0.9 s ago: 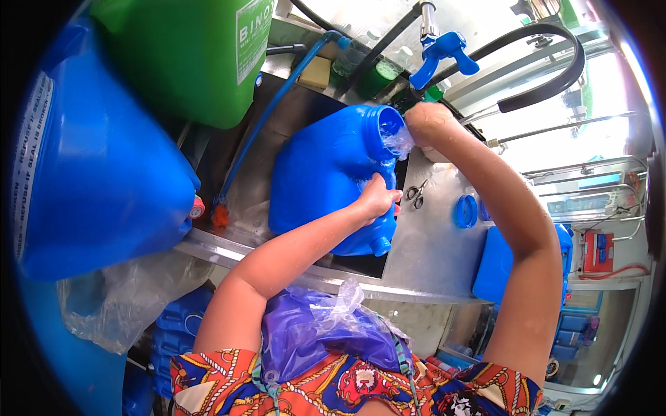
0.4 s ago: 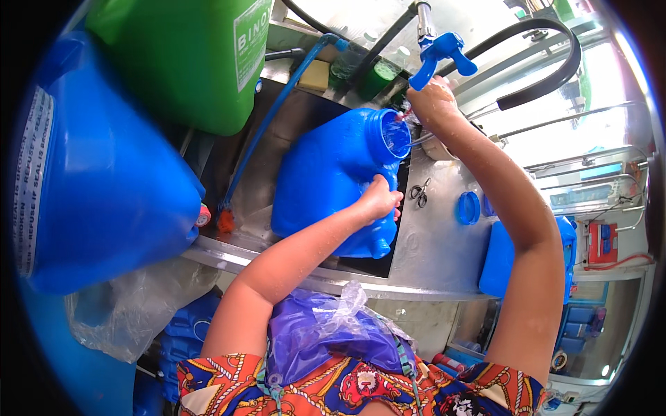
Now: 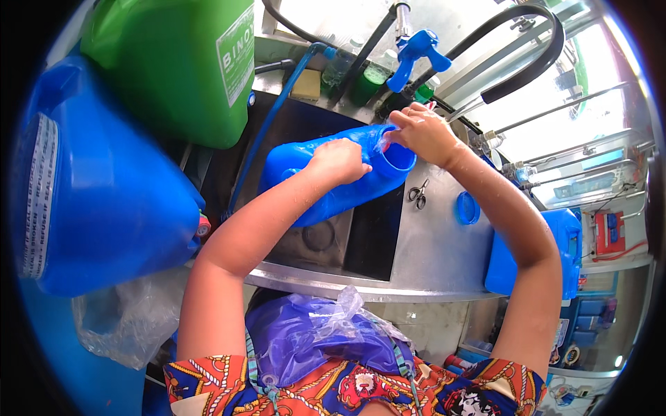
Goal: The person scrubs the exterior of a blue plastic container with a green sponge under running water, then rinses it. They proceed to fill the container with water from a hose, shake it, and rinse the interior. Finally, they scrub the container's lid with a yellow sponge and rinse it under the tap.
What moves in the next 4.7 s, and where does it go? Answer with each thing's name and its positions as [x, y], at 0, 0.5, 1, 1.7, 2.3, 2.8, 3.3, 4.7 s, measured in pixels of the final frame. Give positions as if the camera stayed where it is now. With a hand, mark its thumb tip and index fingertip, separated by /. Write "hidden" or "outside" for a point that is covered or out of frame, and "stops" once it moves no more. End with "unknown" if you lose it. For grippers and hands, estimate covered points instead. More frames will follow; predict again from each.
blue plastic water container: [331, 185] [342, 178] [351, 173] [373, 203] [403, 234] [413, 226] [397, 242] [386, 248]
red and white toothbrush: [402, 130] [417, 125] [432, 159] [467, 200] [467, 200] [467, 200] [467, 200] [412, 168]
left hand: [368, 171]/[349, 160] [363, 169]/[342, 157] [370, 165]/[358, 146] [349, 160]/[339, 135] [400, 158]/[393, 159] [415, 138]/[413, 141] [391, 150]/[397, 155] [367, 137]/[376, 148]
right hand: [403, 129]/[398, 125] [418, 132]/[418, 126] [433, 170]/[431, 171] [389, 206]/[394, 189] [459, 256]/[457, 252] [465, 253]/[465, 250] [483, 234]/[479, 238] [420, 181]/[405, 170]

